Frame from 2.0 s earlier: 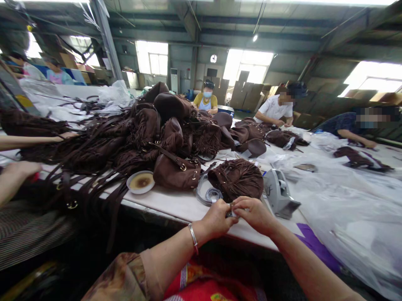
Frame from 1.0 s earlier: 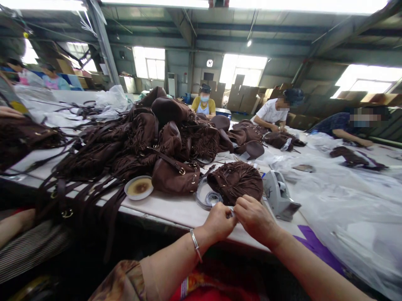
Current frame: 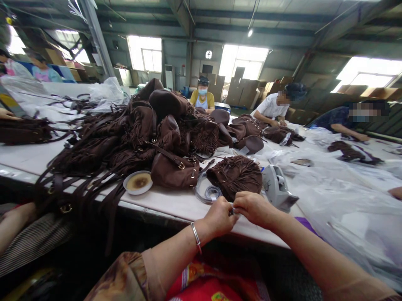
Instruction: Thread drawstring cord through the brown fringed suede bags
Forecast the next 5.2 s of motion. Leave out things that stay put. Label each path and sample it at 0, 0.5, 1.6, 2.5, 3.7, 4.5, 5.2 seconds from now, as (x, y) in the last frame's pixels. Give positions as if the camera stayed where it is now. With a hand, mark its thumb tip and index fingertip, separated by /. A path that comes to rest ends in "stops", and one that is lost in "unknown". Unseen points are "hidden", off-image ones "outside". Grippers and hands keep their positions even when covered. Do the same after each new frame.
small tissue-wrapped strap coil: (233, 210) (233, 210) (236, 205) (236, 206) (240, 206) (237, 201) (240, 207)
left hand: (238, 215)/(234, 217) (238, 218)/(228, 223) (243, 209)/(235, 215) (238, 210)/(235, 214) (235, 215)/(240, 218) (243, 206)/(237, 214) (245, 206)/(244, 215)
right hand: (236, 209)/(237, 214) (240, 213)/(239, 219) (292, 184)/(290, 191) (283, 212)/(281, 215) (238, 210)/(244, 218) (243, 210)/(246, 214) (249, 212)/(247, 217)

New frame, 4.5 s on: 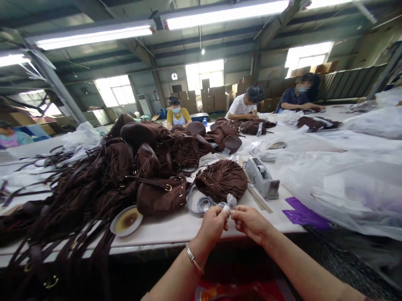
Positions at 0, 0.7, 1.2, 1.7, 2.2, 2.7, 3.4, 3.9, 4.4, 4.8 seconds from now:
brown fringed suede bag: (222, 181) (222, 181) (222, 181) (222, 184) (224, 183) (220, 182) (226, 186) (229, 187) (231, 187) (242, 189)
small tissue-wrapped strap coil: (229, 205) (233, 209) (227, 214) (274, 223) stops
large tissue-wrapped strap coil: (201, 203) (201, 203) (196, 204) (206, 212) (211, 216) stops
left hand: (229, 209)/(227, 219) (231, 208)/(234, 217) (213, 214)/(215, 208) (209, 211)/(204, 211) (217, 199)/(218, 187) (199, 199)/(203, 201) (228, 202)/(233, 210) (231, 204)/(236, 209) (228, 196)/(240, 207) (232, 195)/(238, 205)
right hand: (230, 213)/(235, 216) (235, 213)/(237, 218) (249, 221)/(247, 219) (233, 202)/(238, 190) (245, 193)/(241, 184) (216, 193)/(215, 192) (237, 224)/(228, 220) (230, 211)/(236, 219) (231, 215)/(235, 218) (236, 218)/(238, 222)

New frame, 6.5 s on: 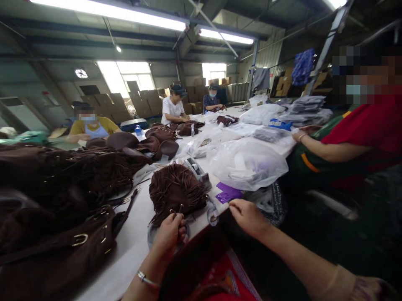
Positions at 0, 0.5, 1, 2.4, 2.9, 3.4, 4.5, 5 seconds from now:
white tissue paper sheet: hidden hidden hidden (253, 197) (237, 203) (194, 233) (190, 235) (185, 231)
left hand: (185, 212)/(182, 217) (186, 209)/(183, 215) (186, 209)/(183, 215) (187, 212)/(183, 216) (185, 213)/(183, 218) (184, 221)/(181, 223) (177, 226)/(171, 224) (179, 236)/(175, 227)

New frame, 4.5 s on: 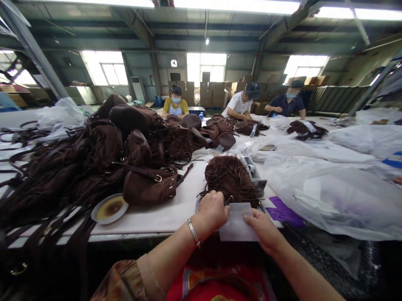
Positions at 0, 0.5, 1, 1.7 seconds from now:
white tissue paper sheet: (239, 222) (235, 217) (223, 215) (233, 213)
left hand: (228, 208)/(222, 203) (230, 217)/(226, 208) unknown
right hand: (241, 217)/(239, 214) (231, 207)/(229, 205) (229, 209)/(229, 206) (230, 212)/(229, 212)

